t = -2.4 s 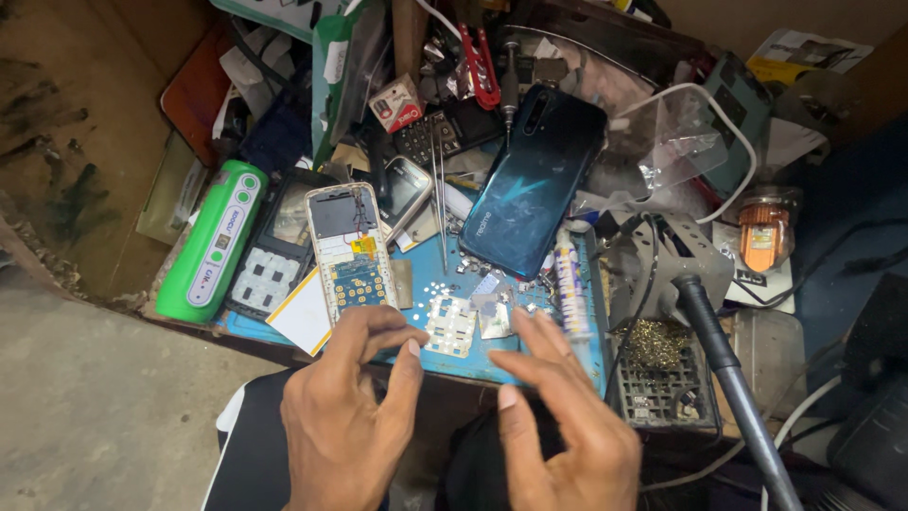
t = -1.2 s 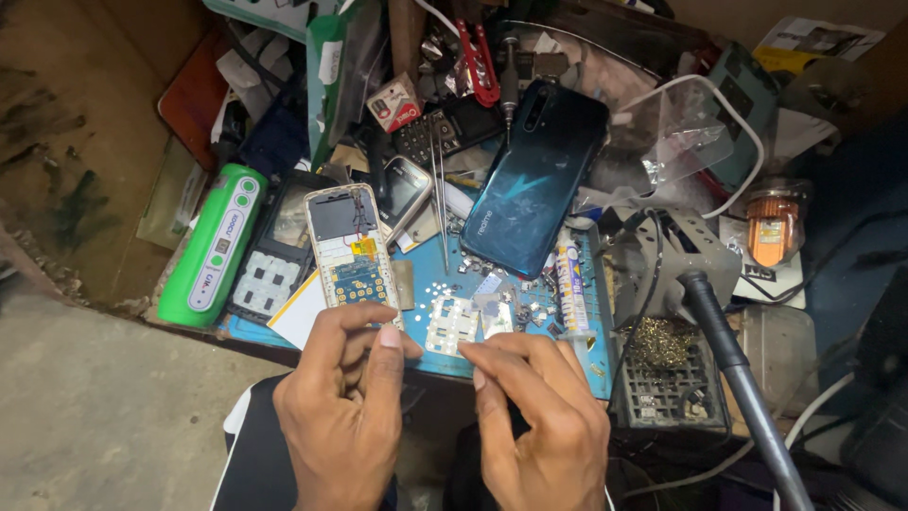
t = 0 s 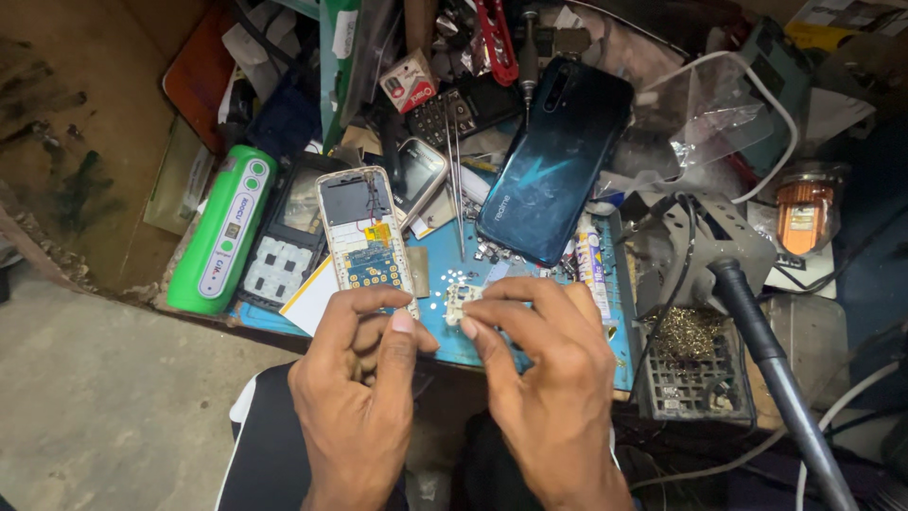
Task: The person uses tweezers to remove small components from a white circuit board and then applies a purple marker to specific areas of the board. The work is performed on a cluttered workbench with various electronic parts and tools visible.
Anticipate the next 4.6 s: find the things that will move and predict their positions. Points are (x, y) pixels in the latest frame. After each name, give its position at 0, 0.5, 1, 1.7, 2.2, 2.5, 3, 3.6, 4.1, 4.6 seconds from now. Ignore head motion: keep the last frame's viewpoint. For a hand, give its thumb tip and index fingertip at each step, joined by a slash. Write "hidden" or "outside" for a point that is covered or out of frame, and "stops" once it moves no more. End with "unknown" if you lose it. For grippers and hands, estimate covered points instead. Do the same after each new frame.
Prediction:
white keypad circuit sheet: (465, 302) (458, 337) (451, 324) (436, 330) (423, 333) (429, 327) (440, 338) (441, 329) (447, 341) (475, 340)
metal tweezers: (455, 182) (455, 182) (455, 182) (455, 182) (457, 162) (503, 194) (536, 301) (514, 295) (539, 256) (565, 244)
left hand: (405, 314)/(404, 302) (428, 317)/(427, 297) (424, 328)/(411, 290) (414, 326)/(421, 312) (403, 327)/(414, 310) (408, 325)/(423, 303) (421, 327)/(433, 288) (419, 336)/(412, 292) (430, 342)/(420, 300) (461, 331)/(441, 297)
right hand: (473, 325)/(475, 308) (471, 356)/(475, 332) (528, 332)/(515, 298) (536, 294)/(512, 284) (453, 196)/(465, 164) (501, 218)/(515, 184) (507, 317)/(500, 292) (494, 325)/(493, 295) (555, 302)/(561, 260) (566, 306)/(588, 260)

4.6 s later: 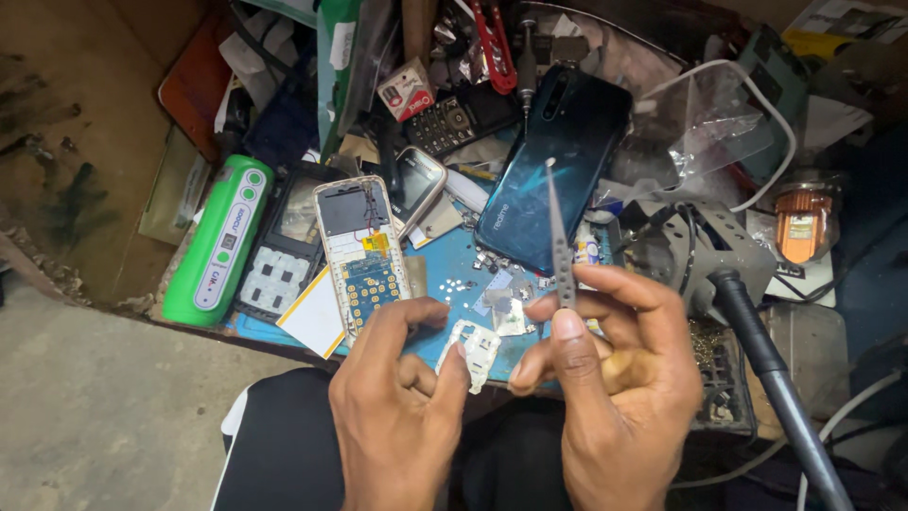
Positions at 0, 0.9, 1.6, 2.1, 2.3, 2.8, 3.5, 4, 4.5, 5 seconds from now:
white keypad circuit sheet: (471, 353) (491, 359) (476, 352) stops
metal tweezers: (562, 258) (570, 300) (572, 301) (574, 305) (573, 302) (586, 347) (567, 347) (575, 354) (555, 360) (547, 356)
left hand: (457, 345)/(437, 310) (468, 353)/(465, 333) (432, 342)/(409, 310) (454, 319)/(427, 292) (439, 317)/(416, 281) (513, 501)/(489, 493) (487, 449)/(478, 446) (471, 390)/(463, 379) (436, 348)/(424, 325) (443, 347)/(433, 336)
right hand: (563, 320)/(585, 274) (557, 332)/(568, 289) (557, 332)/(566, 292) (564, 334)/(570, 297) (561, 336)/(570, 298) (580, 333)/(588, 313) (535, 344)/(535, 315) (541, 343)/(544, 314) (506, 339)/(520, 320) (499, 339)/(515, 319)

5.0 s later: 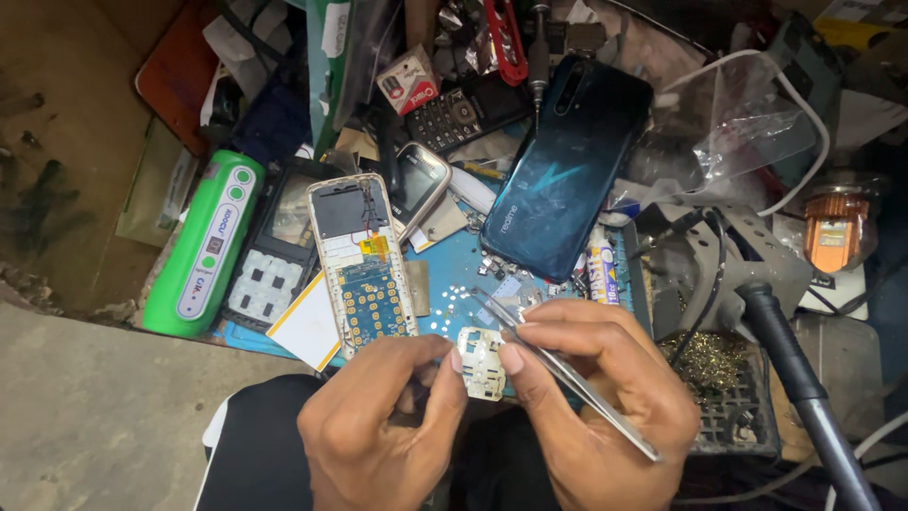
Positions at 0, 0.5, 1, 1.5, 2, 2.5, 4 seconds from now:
metal tweezers: (565, 373) (583, 377) (585, 391) (575, 393) (615, 381) (610, 384) (569, 374)
left hand: (451, 357)/(440, 346) (443, 342)/(429, 337) (433, 331)/(429, 309) (434, 333)/(429, 317) (419, 330)/(426, 316) stops
right hand: (512, 352)/(530, 331) (524, 347)/(540, 335) (528, 366)/(534, 353) (517, 378)/(526, 362) (567, 355)/(562, 335) (531, 355)/(542, 333) (513, 368)/(522, 346)

